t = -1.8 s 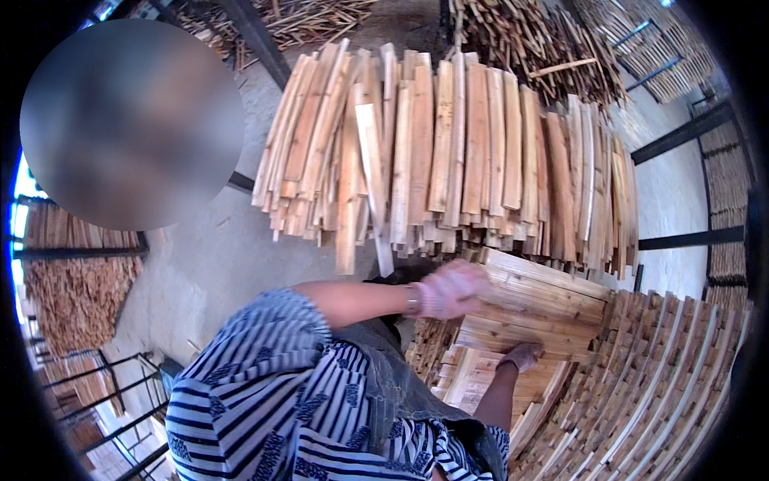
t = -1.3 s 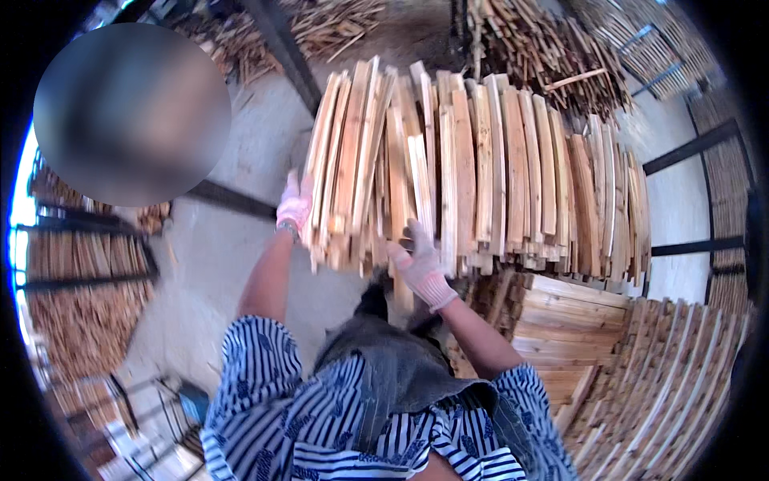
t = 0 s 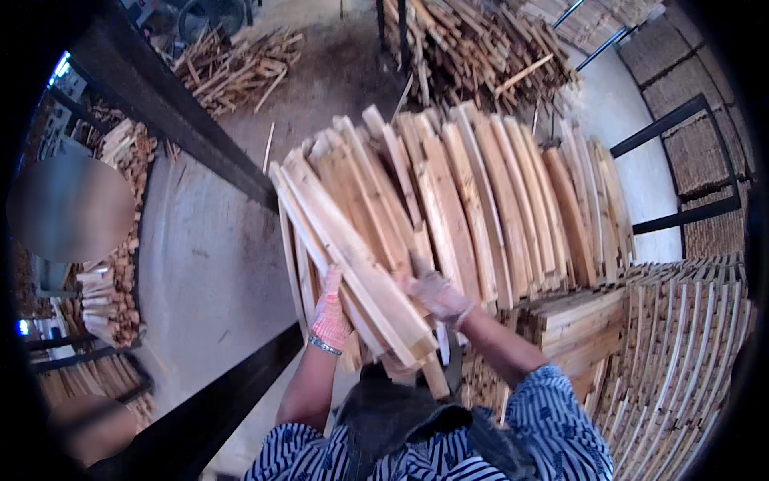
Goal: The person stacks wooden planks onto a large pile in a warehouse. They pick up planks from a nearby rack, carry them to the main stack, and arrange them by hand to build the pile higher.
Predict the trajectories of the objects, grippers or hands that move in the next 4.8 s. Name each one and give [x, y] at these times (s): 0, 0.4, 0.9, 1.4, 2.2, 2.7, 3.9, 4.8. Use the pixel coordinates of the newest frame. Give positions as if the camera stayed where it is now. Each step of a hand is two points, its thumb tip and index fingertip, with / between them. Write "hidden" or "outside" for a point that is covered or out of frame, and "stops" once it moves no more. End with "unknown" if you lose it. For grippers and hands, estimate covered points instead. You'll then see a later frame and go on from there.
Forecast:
bundle of wooden planks: [354, 259] [376, 284] [527, 292] [567, 408] [556, 435] [545, 428] hidden hidden
pale flat wooden plank: hidden hidden hidden hidden [565, 386] [549, 369] [559, 350] [557, 341]
light brown wooden plank: hidden hidden hidden hidden hidden hidden [551, 424] [552, 353]
left hand: [332, 269]/[350, 264] [317, 290]/[344, 288] [428, 308]/[428, 258] [566, 386]/[563, 382] [568, 397]/[558, 396] [545, 384]/[553, 354] [548, 360]/[573, 342] [544, 345]/[561, 322]
right hand: [391, 284]/[406, 259] [388, 317]/[399, 292] [559, 353]/[551, 288] [577, 415]/[575, 407] [546, 454]/[547, 463] [540, 453]/[543, 463] [547, 418]/[559, 424] [556, 371]/[566, 377]

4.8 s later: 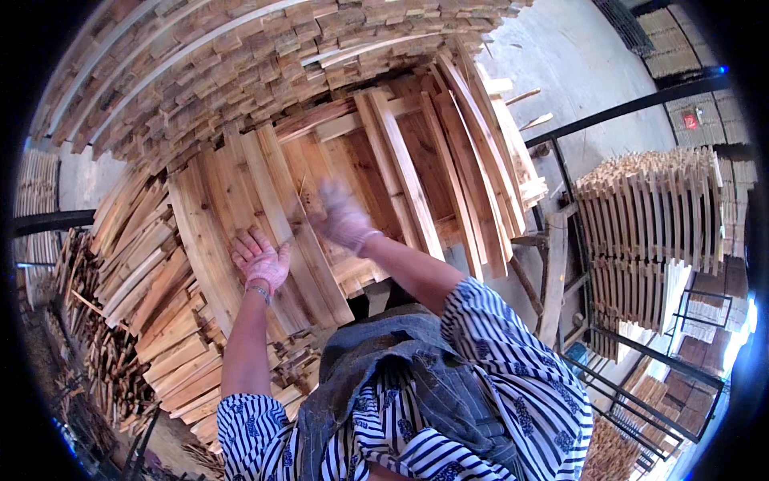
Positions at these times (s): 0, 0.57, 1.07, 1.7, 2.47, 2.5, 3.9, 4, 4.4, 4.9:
light brown wooden plank: [402, 174] [339, 191] [309, 205] [309, 205] [309, 205] [309, 205] hidden hidden hidden hidden
narrow wooden planks: hidden hidden [466, 173] [469, 179] [377, 188] [367, 193] [318, 210] [318, 210] hidden hidden
reddish wooden plank: hidden hidden hidden hidden [476, 153] [476, 153] [464, 164] [457, 176] [318, 210] [322, 210]
left hand: [287, 246]/[252, 227] [285, 246]/[251, 230] [282, 242]/[247, 225] [474, 187]/[426, 183] [376, 186]/[335, 187] [372, 189]/[329, 191] [298, 248]/[253, 235] stops
right hand: [316, 216]/[327, 181] [327, 204]/[341, 170] [441, 154]/[469, 130] [512, 159]/[517, 151] [386, 192]/[387, 174] [385, 194]/[387, 174] [456, 168]/[473, 146] [452, 168]/[467, 148] [331, 187]/[348, 172] [462, 166]/[470, 146]

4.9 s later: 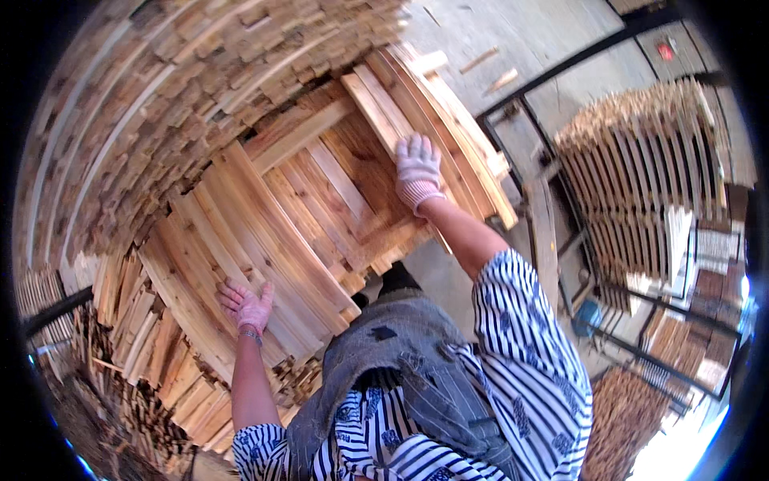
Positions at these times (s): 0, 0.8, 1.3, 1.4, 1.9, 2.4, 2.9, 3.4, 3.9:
narrow wooden plank: [408, 150] [340, 190] [307, 227] [302, 222] [299, 223] [299, 223] [299, 223] hidden hidden
knotty wooden plank: hidden [431, 141] [431, 141] [431, 141] [428, 128] [306, 205] [312, 214] hidden hidden
thin brown wooden slat: hidden hidden hidden [457, 139] [457, 139] [457, 139] [435, 148] [270, 218] [226, 267]
right hand: [399, 162]/[401, 139] [337, 200]/[332, 162] [287, 227]/[285, 199] [289, 228]/[287, 197] [433, 153]/[431, 121] [306, 223]/[310, 202] [436, 156]/[444, 128] [284, 233]/[266, 206] [258, 333]/[240, 322]

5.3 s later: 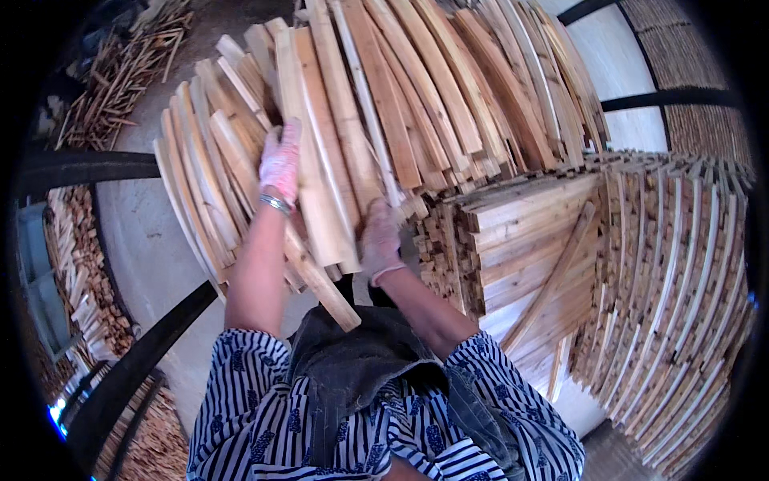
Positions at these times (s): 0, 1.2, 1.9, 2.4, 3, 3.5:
small bundle of wooden planks: [330, 150] [319, 176] [481, 171] [684, 308] [617, 313] [548, 317]
thin pale wooden slat: hidden hidden [523, 111] [686, 319] [612, 326] [547, 370]
left hand: [292, 126]/[283, 131] [315, 183]/[305, 171] [392, 229]/[388, 155] [584, 362]/[609, 321] [586, 333]/[593, 314] [562, 313]/[557, 305]
right hand: [369, 203]/[369, 202] [335, 238]/[340, 224] [431, 324]/[462, 184] [574, 370]/[617, 334] [579, 346]/[596, 324] [552, 368]/[544, 362]

